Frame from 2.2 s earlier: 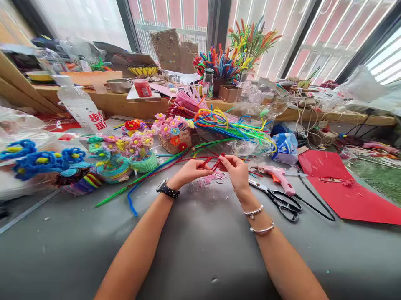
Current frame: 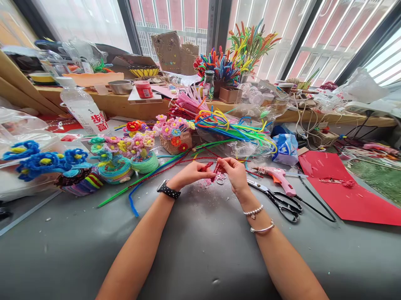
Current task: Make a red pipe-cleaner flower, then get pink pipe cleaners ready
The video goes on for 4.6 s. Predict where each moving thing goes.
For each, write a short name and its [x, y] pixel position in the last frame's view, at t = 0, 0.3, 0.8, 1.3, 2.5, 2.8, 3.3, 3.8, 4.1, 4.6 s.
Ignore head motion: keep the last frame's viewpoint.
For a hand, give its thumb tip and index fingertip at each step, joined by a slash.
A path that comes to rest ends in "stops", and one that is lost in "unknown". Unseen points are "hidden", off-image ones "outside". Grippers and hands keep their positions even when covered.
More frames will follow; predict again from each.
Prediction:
bunch of short folded red pipe cleaners: [210, 167] [210, 166] [210, 166] [211, 167] [211, 166] [211, 165] [207, 155] [211, 156] [211, 162] [214, 162]
left hand: [217, 175]/[211, 181] [218, 175]/[213, 179] [219, 174]/[211, 180] [219, 178]/[215, 182] [219, 176]/[211, 181] [219, 177]/[212, 181] [207, 156]/[210, 167] [209, 162]/[209, 163] [211, 166]/[210, 170] [214, 167]/[215, 170]
right hand: [219, 160]/[219, 164] [221, 159]/[220, 163] [222, 159]/[223, 162] [226, 157]/[227, 159] [227, 157]/[230, 158] [228, 157]/[229, 158] [232, 154]/[232, 155] [221, 160]/[224, 156] [215, 164]/[217, 161] [215, 162]/[218, 161]

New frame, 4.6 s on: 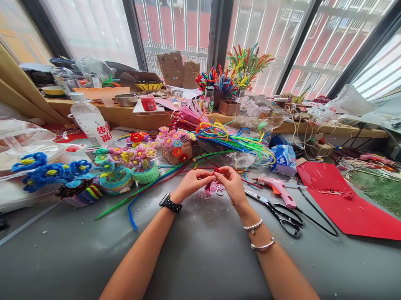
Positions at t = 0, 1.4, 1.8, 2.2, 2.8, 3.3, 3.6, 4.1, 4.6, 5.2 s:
bunch of short folded red pipe cleaners: [214, 173] [216, 172] [216, 173] [215, 173] [202, 155] [203, 159] [204, 157] [201, 151] [198, 151] [187, 148]
long red pipe cleaner: hidden hidden hidden hidden [220, 168] [220, 168] [221, 166] [218, 160] [218, 160] [220, 157]
left hand: [215, 178]/[216, 181] [216, 176]/[215, 176] [218, 179]/[216, 179] [217, 179]/[218, 178] [203, 163]/[203, 156] [199, 167]/[203, 163] [199, 163]/[202, 159] [196, 158]/[198, 151] [194, 158]/[195, 151] [191, 156]/[186, 144]
right hand: [216, 173]/[219, 171] [220, 173]/[218, 171] [220, 173]/[217, 171] [219, 173]/[218, 172] [247, 161]/[239, 167] [247, 161]/[243, 163] [240, 162]/[237, 164] [233, 168]/[233, 159] [239, 167]/[235, 167] [247, 164]/[244, 163]

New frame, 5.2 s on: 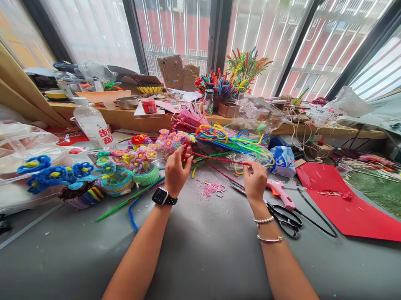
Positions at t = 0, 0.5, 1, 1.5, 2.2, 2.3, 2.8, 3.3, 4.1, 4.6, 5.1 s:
bunch of short folded red pipe cleaners: [187, 150] [197, 153] [192, 152] [193, 151] [204, 164] [204, 164] [196, 157] [193, 155] stops
long red pipe cleaner: [219, 159] [228, 159] [212, 126] [224, 145] [231, 166] [235, 164] [238, 163] [243, 166] [215, 168] [213, 170] [210, 171]
left hand: [191, 158]/[186, 146] [196, 161]/[194, 154] [192, 158]/[189, 153] [194, 160]/[190, 153] [210, 174]/[206, 168] [209, 173]/[205, 166] [203, 167]/[199, 160] [200, 164]/[195, 157] stops
right hand: [246, 166]/[243, 164] [249, 164]/[260, 159] [240, 167]/[242, 161] [232, 176]/[231, 174] [245, 162]/[243, 162] [247, 162]/[244, 162] [252, 160]/[246, 161] [243, 162]/[240, 159] [225, 172]/[221, 172] [222, 174]/[218, 174] [216, 181]/[216, 174]

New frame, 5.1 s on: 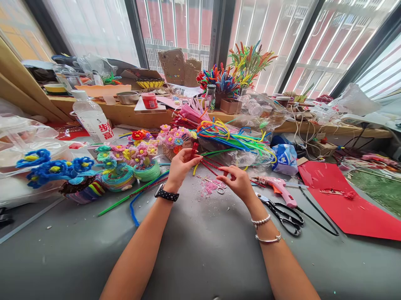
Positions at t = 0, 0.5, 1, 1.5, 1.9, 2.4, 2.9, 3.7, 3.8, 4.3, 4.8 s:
bunch of short folded red pipe cleaners: [194, 150] [190, 150] [219, 169] [212, 163] [214, 164] [210, 158] [220, 169] [221, 172] stops
long red pipe cleaner: [212, 167] [210, 166] [223, 171] [225, 163] [225, 166] [231, 175] [230, 173] [235, 169] [236, 171] stops
left hand: [202, 159]/[196, 152] [199, 157]/[192, 153] [215, 176]/[220, 172] [213, 169]/[212, 165] [218, 175]/[215, 167] [213, 166]/[209, 160] [224, 181]/[221, 172] [224, 184]/[221, 176] stops
right hand: [217, 177]/[218, 170] [218, 174]/[216, 176] [218, 174]/[219, 177] [230, 164]/[228, 167] [236, 162]/[236, 162] [248, 159]/[246, 159] [250, 159]/[248, 159] [253, 158]/[251, 157] stops

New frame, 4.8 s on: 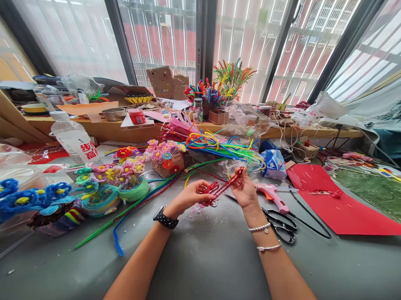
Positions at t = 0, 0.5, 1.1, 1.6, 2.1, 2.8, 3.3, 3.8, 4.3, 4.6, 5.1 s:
bunch of short folded red pipe cleaners: [211, 188] [212, 189] [212, 189] [212, 190] [214, 191] [213, 190] [202, 176] [190, 168] [187, 167] [183, 166] [183, 166]
long red pipe cleaner: [227, 185] [228, 185] [228, 184] [228, 183] [230, 184] [231, 183] [215, 166] [203, 156] [203, 156] [196, 154] [196, 153]
large black-handled scissors: [273, 220] [273, 220] [273, 220] [273, 220] [273, 220] [273, 220] [273, 220] [267, 216] [255, 222] [236, 198] [228, 187]
left hand: [217, 197]/[212, 192] [218, 200]/[214, 191] [216, 201]/[213, 190] [217, 201]/[213, 193] [218, 203]/[214, 194] [218, 201]/[215, 193] [205, 185]/[199, 179] [195, 175]/[187, 171] [192, 175]/[184, 169] [187, 172]/[179, 168] [188, 172]/[181, 169]
right hand: [244, 167]/[241, 169] [246, 168]/[242, 168] [244, 167]/[242, 168] [245, 167]/[242, 164] [246, 167]/[245, 166] [247, 168]/[246, 166] [246, 166]/[243, 161] [288, 233]/[279, 225] [264, 236]/[264, 231] [247, 213]/[241, 211] [233, 202]/[229, 204]

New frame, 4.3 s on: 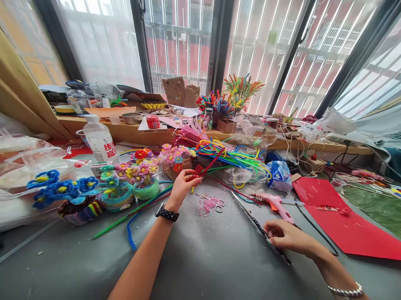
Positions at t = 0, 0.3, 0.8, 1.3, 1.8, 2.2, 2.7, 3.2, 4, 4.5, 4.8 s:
bunch of short folded red pipe cleaners: [198, 172] [194, 170] [194, 170] [197, 171] [197, 169] [196, 169] [207, 176] [211, 181] [201, 171] [196, 169] [196, 169]
long red pipe cleaner: [213, 162] [207, 160] [206, 159] [210, 161] [211, 159] [211, 160] [224, 170] [230, 171] [219, 164] [212, 164] [212, 164]
large black-handled scissors: [261, 229] [245, 203] [239, 192] [231, 189] [231, 189] [230, 189] [244, 184] [249, 177] [273, 181] [256, 211] [258, 217]
left hand: [203, 179]/[195, 173] [198, 176]/[190, 172] [199, 176]/[191, 173] [202, 177]/[194, 173] [201, 176]/[193, 172] [201, 176]/[193, 173] [209, 183]/[202, 176] [214, 186]/[207, 178] [204, 178]/[197, 172] [199, 176]/[192, 170] [200, 176]/[193, 171]
right hand: [269, 245]/[270, 240] [254, 219]/[248, 217] [242, 207]/[237, 209] [251, 203]/[234, 214] [244, 201]/[233, 214] [244, 201]/[234, 214] [258, 192]/[244, 205] [265, 195]/[246, 198] [266, 184]/[269, 200] [260, 222]/[271, 226] [265, 224]/[273, 224]

